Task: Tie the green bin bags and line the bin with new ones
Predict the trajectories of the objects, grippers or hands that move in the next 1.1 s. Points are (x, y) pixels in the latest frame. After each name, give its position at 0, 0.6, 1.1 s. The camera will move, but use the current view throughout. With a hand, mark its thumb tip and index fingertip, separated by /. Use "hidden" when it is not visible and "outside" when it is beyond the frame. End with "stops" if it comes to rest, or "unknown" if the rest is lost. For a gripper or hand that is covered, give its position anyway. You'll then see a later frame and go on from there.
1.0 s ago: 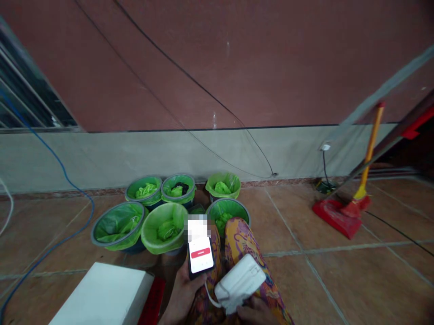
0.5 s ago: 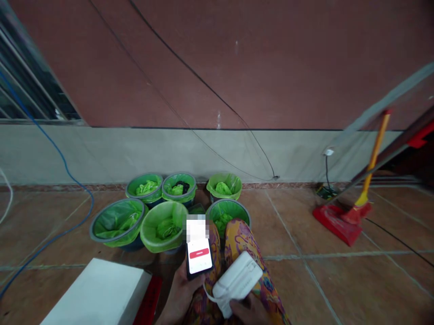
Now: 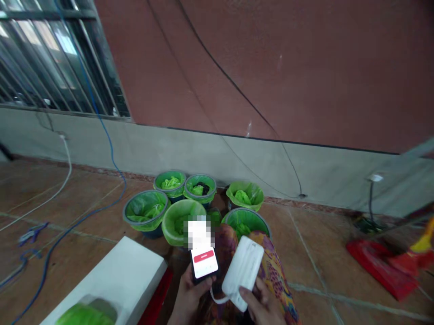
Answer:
smartphone: (203, 251) (122, 293) hidden
white power bank: (207, 280) (159, 266) (153, 263)
left hand: (214, 278)/(209, 263) (140, 307)/(134, 301) unknown

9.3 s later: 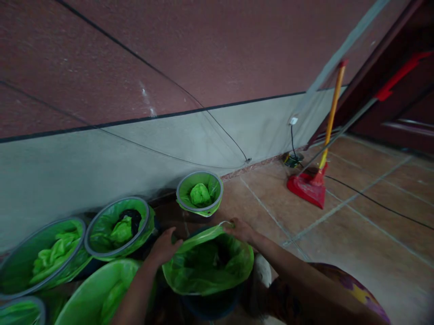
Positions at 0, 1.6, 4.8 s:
left hand: (179, 241)/(176, 231) (172, 256)/(173, 261) (170, 265)/(171, 266)
right hand: (225, 228)/(226, 226) (215, 228)/(215, 230) (238, 247)/(241, 251)

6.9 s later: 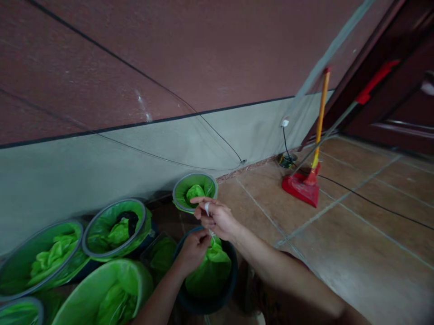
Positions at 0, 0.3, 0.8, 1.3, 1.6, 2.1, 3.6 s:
filled green drawstring bin bag: (209, 269) (205, 268) (203, 268) (204, 270) (201, 271) stops
left hand: (211, 237)/(212, 246) (208, 230)/(209, 240) (199, 231)/(202, 231) (194, 230)/(201, 227) (193, 229)/(199, 224) (185, 230)/(188, 236) (194, 230)/(188, 229)
right hand: (200, 205)/(192, 203) (198, 212)/(196, 210) (207, 241)/(207, 248) (197, 233)/(195, 234) (198, 235)/(194, 235) unknown

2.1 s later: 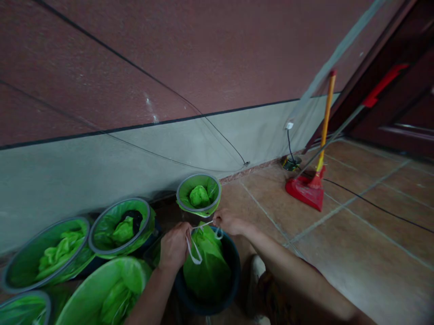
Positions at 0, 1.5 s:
left hand: (189, 230)/(192, 236) (198, 230)/(193, 228)

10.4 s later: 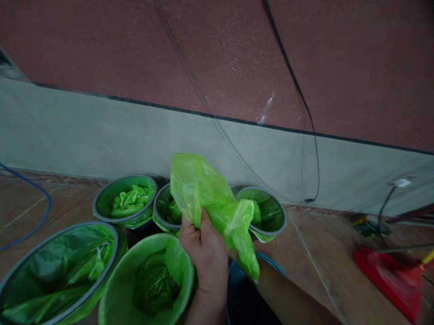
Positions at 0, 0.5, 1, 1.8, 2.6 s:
empty green bin bag: (212, 203) (167, 178) (207, 198) (289, 259) (318, 291)
left hand: (202, 207)/(203, 200) (177, 192)/(175, 189) (194, 197)/(197, 189) (290, 245)/(280, 242) (275, 232)/(258, 213)

